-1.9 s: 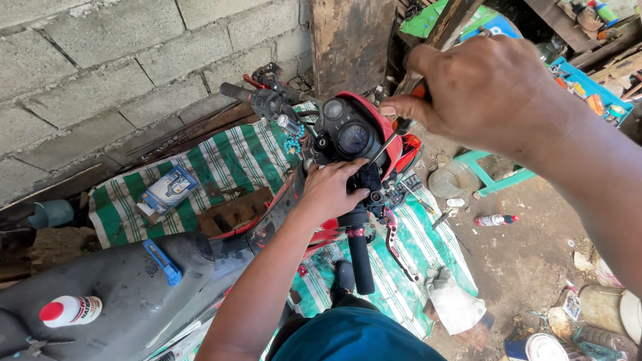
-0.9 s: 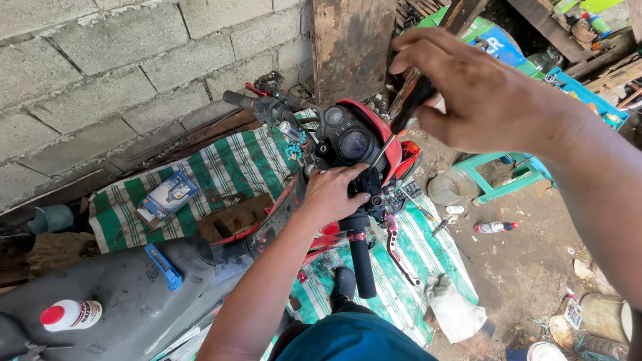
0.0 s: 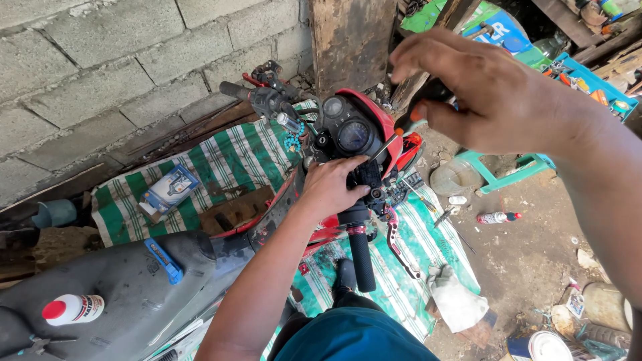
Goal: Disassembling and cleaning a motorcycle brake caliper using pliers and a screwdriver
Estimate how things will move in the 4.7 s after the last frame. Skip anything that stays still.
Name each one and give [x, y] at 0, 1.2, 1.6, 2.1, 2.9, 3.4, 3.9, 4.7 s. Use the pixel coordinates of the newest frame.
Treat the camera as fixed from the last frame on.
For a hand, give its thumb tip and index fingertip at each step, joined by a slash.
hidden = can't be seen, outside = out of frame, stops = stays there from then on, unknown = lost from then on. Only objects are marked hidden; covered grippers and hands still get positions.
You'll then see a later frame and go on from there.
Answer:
orange and black screwdriver: [402, 127] [404, 126] [407, 125] [403, 124] [426, 145] [422, 151] [413, 145] [407, 148]
right hand: [430, 104]/[403, 76] [407, 101]/[417, 71] [416, 96]/[445, 68] [407, 103]/[441, 76] [462, 125]/[456, 110] [451, 144]/[449, 128] [432, 135]/[446, 98] [449, 142]/[413, 102]

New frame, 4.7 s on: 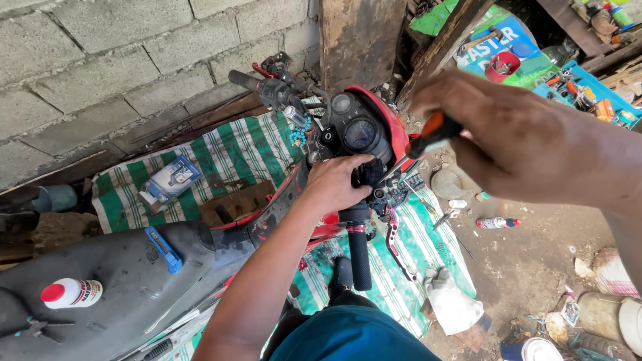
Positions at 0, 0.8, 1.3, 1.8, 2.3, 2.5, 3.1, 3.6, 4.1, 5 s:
orange and black screwdriver: [416, 149] [417, 153] [422, 149] [426, 151] [422, 151] [428, 150] [432, 149] [426, 144] [424, 151] [427, 151]
right hand: [459, 145]/[425, 103] [428, 142]/[464, 112] [453, 145]/[441, 113] [438, 130]/[455, 113] [457, 142]/[443, 102] [438, 130]/[456, 96] [443, 122]/[457, 95] [460, 139]/[445, 102] [451, 149]/[449, 130] [440, 119]/[458, 122]

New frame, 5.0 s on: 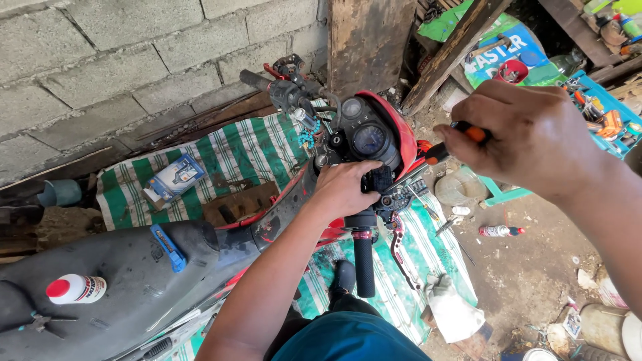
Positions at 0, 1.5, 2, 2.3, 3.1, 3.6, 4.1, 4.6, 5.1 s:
orange and black screwdriver: [435, 154] [441, 131] [454, 119] [430, 128] [434, 130] [471, 125] [480, 229] [485, 290] [516, 252]
left hand: [372, 194]/[378, 165] [372, 195]/[378, 166] [373, 196]/[379, 167] [373, 195]/[378, 166] [373, 197]/[380, 167] [394, 195]/[400, 168] [405, 152]/[393, 130] [330, 132]/[322, 113] [335, 180]/[337, 172]
right hand: [449, 123]/[467, 126] [465, 84]/[488, 95] [491, 69]/[503, 73] [463, 114]/[452, 85] [446, 122]/[482, 97] [469, 120]/[475, 110] unknown

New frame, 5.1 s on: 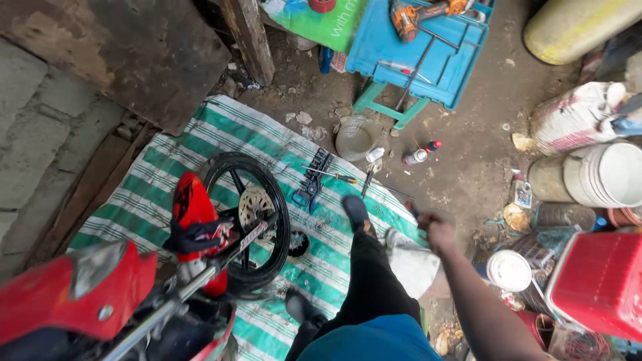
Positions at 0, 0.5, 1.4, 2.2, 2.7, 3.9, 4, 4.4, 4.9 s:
orange and black screwdriver: [411, 208] [430, 45] [372, 73] stops
dark cloth rag: [196, 237] [196, 237] [196, 237] [181, 224] outside outside outside [251, 339] [351, 286]
left hand: [135, 298]/[136, 283] [332, 230]/[333, 224] [307, 260]/[303, 263] outside outside outside outside [218, 347]/[241, 333] [318, 286]/[313, 293]
right hand: [419, 215]/[419, 214] [440, 77]/[440, 63] [341, 219]/[338, 219] [176, 226]/[170, 216] outside outside outside [271, 304]/[265, 293] [349, 268]/[344, 270]

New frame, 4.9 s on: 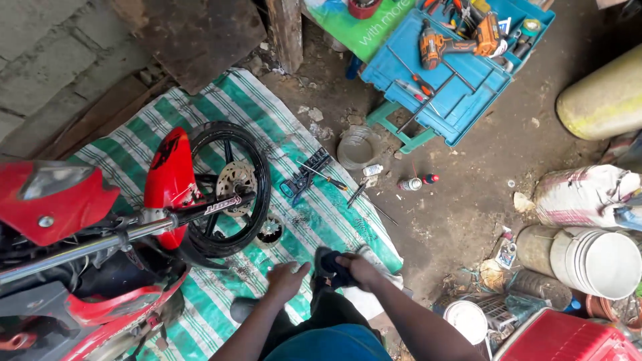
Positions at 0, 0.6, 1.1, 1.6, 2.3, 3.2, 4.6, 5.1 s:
dark cloth rag: [336, 269] [410, 66] stops
silver brake caliper: hidden hidden hidden hidden hidden [165, 263] [281, 257] [289, 209]
green-handled pliers: hidden hidden hidden hidden hidden hidden [294, 279] [320, 234]
red brake lever: [14, 333] [14, 333] [14, 333] [24, 314] [3, 252] stops
left hand: [307, 264]/[300, 271] [209, 347]/[222, 330] outside/[1, 318] outside/[30, 304] [53, 357]/[128, 316] [164, 253]/[165, 246] [243, 243]/[253, 241] [279, 194]/[281, 185]
right hand: [338, 257]/[333, 259] [389, 174]/[381, 167] [363, 251]/[350, 246] [339, 342]/[341, 341] [338, 344]/[345, 340] [337, 317]/[339, 318] [277, 233]/[284, 242] [259, 184]/[267, 187]

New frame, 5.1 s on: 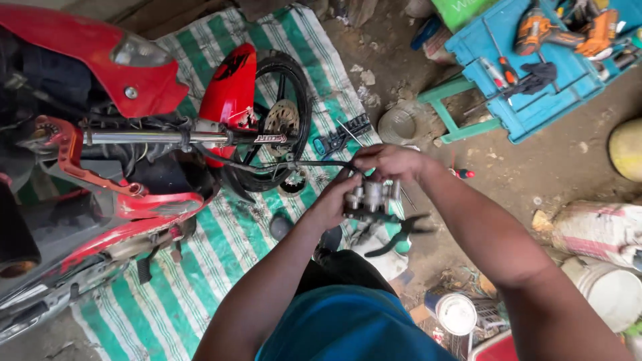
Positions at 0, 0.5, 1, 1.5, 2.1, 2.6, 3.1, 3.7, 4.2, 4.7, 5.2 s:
silver brake caliper: [371, 197] [386, 138] [365, 118] [319, 164] [313, 182] [330, 172] [334, 166] [355, 173] [348, 172] stops
green-handled pliers: [399, 233] [430, 134] [405, 96] [359, 138] [355, 164] [372, 144] [377, 134] [400, 145] [398, 149] [391, 150] [387, 153]
left hand: [363, 178]/[361, 167] [375, 124]/[366, 132] [345, 125]/[336, 114] [303, 184]/[291, 152] [305, 205]/[295, 170] [315, 184]/[315, 163] [308, 202]/[326, 154] [373, 178]/[349, 147] [360, 188]/[336, 156] [351, 206]/[344, 188] [351, 204]/[339, 173]
right hand: [353, 165]/[357, 169] [483, 135]/[450, 133] [409, 85]/[409, 102] [351, 124]/[371, 151] [353, 147]/[378, 184] [368, 129]/[374, 161] [379, 118]/[374, 147] [399, 130]/[405, 156] [403, 170]/[407, 173] [399, 164]/[404, 167] [397, 173]/[398, 172]

